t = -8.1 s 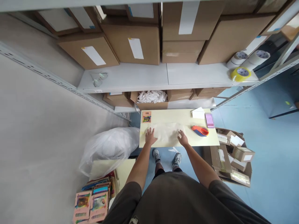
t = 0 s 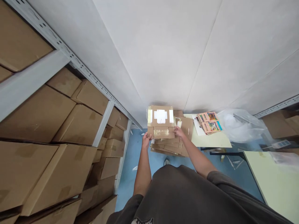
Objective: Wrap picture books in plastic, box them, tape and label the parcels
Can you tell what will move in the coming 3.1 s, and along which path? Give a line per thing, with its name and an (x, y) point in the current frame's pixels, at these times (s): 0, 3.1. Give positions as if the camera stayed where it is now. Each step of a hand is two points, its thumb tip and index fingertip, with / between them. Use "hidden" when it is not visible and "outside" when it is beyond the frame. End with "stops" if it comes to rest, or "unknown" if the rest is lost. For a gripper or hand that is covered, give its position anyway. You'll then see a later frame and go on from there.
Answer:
small brown cardboard box: (161, 122) outside
left hand: (153, 134)/(150, 130) (285, 185)/(281, 182)
right hand: (172, 131)/(173, 129) (286, 207)/(291, 207)

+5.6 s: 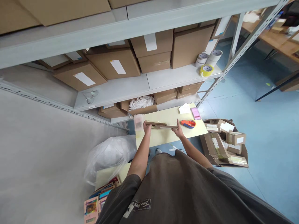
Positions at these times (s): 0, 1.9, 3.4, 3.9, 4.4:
left hand: (151, 125)/(147, 120) (153, 125)/(153, 123) (154, 124)/(151, 120) (155, 122)/(154, 117) (155, 126)/(153, 122)
right hand: (172, 128)/(175, 119) (172, 127)/(172, 126) unknown

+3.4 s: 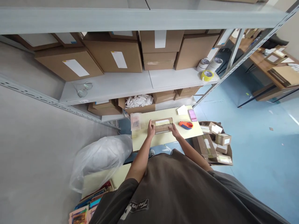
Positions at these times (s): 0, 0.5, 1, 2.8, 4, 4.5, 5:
small brown cardboard box: (162, 126) (163, 125) (161, 129) (165, 129) (166, 129) stops
orange and blue tape dispenser: (185, 125) (185, 125) (185, 125) (169, 125) (168, 126) (173, 123) (173, 124)
left hand: (154, 124)/(151, 119) (156, 122)/(153, 117) (154, 126)/(152, 122) (158, 125)/(154, 122) (153, 126)/(153, 128) (151, 127)/(152, 131) (158, 128)/(157, 127)

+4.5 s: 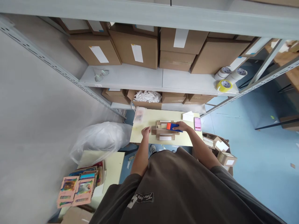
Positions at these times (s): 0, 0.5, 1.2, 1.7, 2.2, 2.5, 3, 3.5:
small brown cardboard box: (164, 131) (166, 130) (170, 130) (172, 129) (173, 128) (173, 128) (171, 127) (170, 125)
orange and blue tape dispenser: (173, 127) (173, 127) (176, 127) (190, 127) (190, 128) (194, 129) (198, 129) (183, 127)
left hand: (151, 124)/(151, 128) (157, 127)/(156, 126) (161, 134)/(162, 122) (161, 134)/(163, 122) (177, 134)/(179, 121) (175, 133)/(177, 123) stops
right hand: (172, 130)/(176, 128) (172, 130)/(176, 128) (174, 130)/(176, 127) (188, 130)/(192, 128) (187, 131)/(190, 128) (192, 131)/(194, 129) (195, 131)/(199, 129) (177, 128)/(181, 127)

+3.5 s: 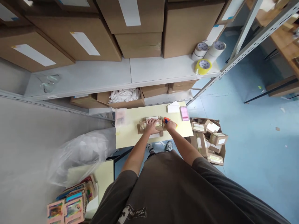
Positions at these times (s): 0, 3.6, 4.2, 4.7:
small brown cardboard box: (152, 126) (150, 121) (153, 123) (152, 118)
orange and blue tape dispenser: (169, 122) (178, 126) stops
left hand: (159, 131)/(159, 120) (137, 132)/(133, 124) (152, 132)/(149, 126) (147, 129)/(147, 129)

